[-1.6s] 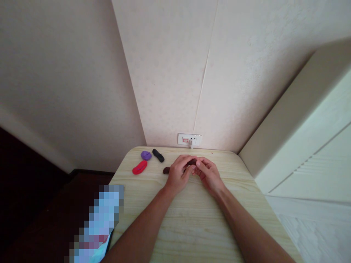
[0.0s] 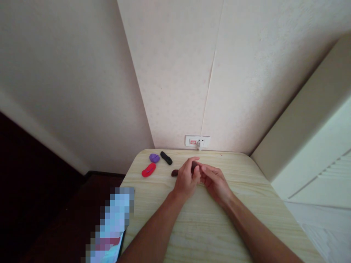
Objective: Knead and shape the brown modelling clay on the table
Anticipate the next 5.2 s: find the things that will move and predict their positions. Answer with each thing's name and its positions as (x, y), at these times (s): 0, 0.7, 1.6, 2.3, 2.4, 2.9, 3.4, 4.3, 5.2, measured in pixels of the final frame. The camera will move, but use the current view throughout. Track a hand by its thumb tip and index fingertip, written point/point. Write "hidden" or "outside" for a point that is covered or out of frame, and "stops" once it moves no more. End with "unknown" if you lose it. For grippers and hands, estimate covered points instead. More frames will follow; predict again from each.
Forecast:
large lump of brown clay: (195, 166) (194, 171) hidden hidden hidden (190, 169) (196, 167) (202, 166) (200, 164)
left hand: (197, 166)/(199, 159) (199, 167)/(200, 175) (195, 160)/(194, 179) (189, 160)/(186, 178) (188, 159)/(186, 178) (189, 162)/(196, 164) (205, 168)/(204, 165) (200, 165)/(205, 168) (204, 168)/(202, 166)
right hand: (202, 166)/(196, 165) (210, 163)/(203, 164) (209, 163)/(202, 166) (209, 163)/(202, 167) (209, 163)/(202, 167) (204, 171)/(204, 155) (197, 175)/(194, 157) (197, 174)/(202, 158) (199, 174)/(199, 158)

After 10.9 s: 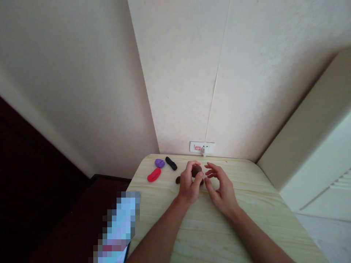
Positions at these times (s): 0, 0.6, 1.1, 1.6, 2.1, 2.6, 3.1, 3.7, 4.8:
large lump of brown clay: (196, 172) (194, 179) (193, 180) (193, 177) (192, 174) (192, 171) (196, 176) (201, 176) (200, 174)
left hand: (202, 172)/(201, 167) (200, 171)/(195, 185) (199, 170)/(200, 185) (196, 168)/(198, 187) (195, 168)/(196, 187) (196, 169)/(197, 171) (205, 173)/(197, 173) (202, 172)/(203, 180) (206, 175)/(198, 182)
right hand: (207, 177)/(206, 164) (207, 177)/(206, 165) (207, 177)/(207, 166) (208, 176)/(206, 167) (207, 176)/(204, 169) (205, 178)/(205, 165) (201, 186)/(196, 167) (200, 185)/(201, 165) (201, 184)/(202, 164)

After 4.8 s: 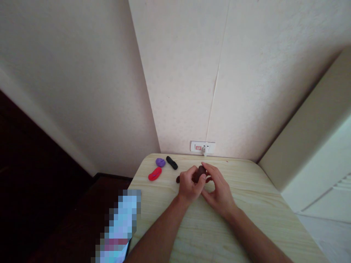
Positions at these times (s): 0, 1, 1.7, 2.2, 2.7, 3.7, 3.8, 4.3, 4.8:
large lump of brown clay: (200, 173) (198, 173) (200, 171) (194, 179) (193, 177) (201, 178) (202, 178) (204, 176) (213, 179)
left hand: (206, 175)/(199, 181) (206, 173)/(206, 176) (204, 171)/(205, 168) (200, 169)/(198, 185) (199, 169)/(198, 182) (201, 174)/(201, 162) (199, 173)/(199, 162) (196, 170)/(197, 164) (215, 185)/(217, 172)
right hand: (201, 183)/(202, 164) (200, 183)/(200, 166) (202, 184)/(200, 165) (207, 182)/(205, 167) (203, 183)/(201, 168) (199, 186)/(198, 170) (200, 184)/(201, 169) (200, 182)/(204, 169) (220, 176)/(208, 183)

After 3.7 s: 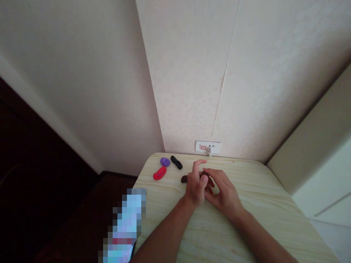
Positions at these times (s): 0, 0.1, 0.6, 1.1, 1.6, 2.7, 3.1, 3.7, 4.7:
large lump of brown clay: (207, 178) (208, 179) (210, 177) (220, 180) (215, 173) (211, 171) (210, 168) (209, 166) (213, 174)
left hand: (207, 174)/(207, 162) (206, 174)/(205, 162) (202, 171)/(203, 164) (222, 186)/(224, 173) (215, 176)/(217, 169) (213, 172)/(210, 162) (212, 170)/(205, 158) (213, 169)/(212, 164) (213, 174)/(217, 166)
right hand: (205, 186)/(204, 170) (206, 185)/(207, 170) (206, 182)/(210, 170) (228, 178)/(215, 183) (217, 175)/(216, 166) (219, 170)/(215, 166) (218, 170)/(215, 166) (209, 177)/(213, 169) (216, 171)/(214, 175)

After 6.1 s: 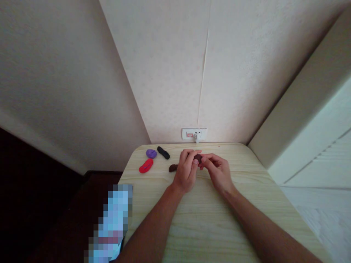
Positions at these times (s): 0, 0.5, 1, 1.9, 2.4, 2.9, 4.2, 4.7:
large lump of brown clay: (198, 159) (196, 159) (195, 163) (197, 169) (194, 164) (198, 163) (196, 159) (199, 158)
left hand: (198, 159)/(203, 152) (200, 162)/(202, 153) (200, 165)/(201, 156) (192, 158)/(200, 156) (186, 153)/(194, 154) (193, 157)/(197, 155) (196, 160)/(202, 151) (198, 160)/(203, 151)
right hand: (201, 158)/(200, 158) (201, 160)/(200, 162) (198, 161)/(200, 164) (197, 161)/(197, 168) (191, 168)/(189, 162) (198, 160)/(194, 163) (200, 158)/(200, 155) (201, 158)/(202, 156)

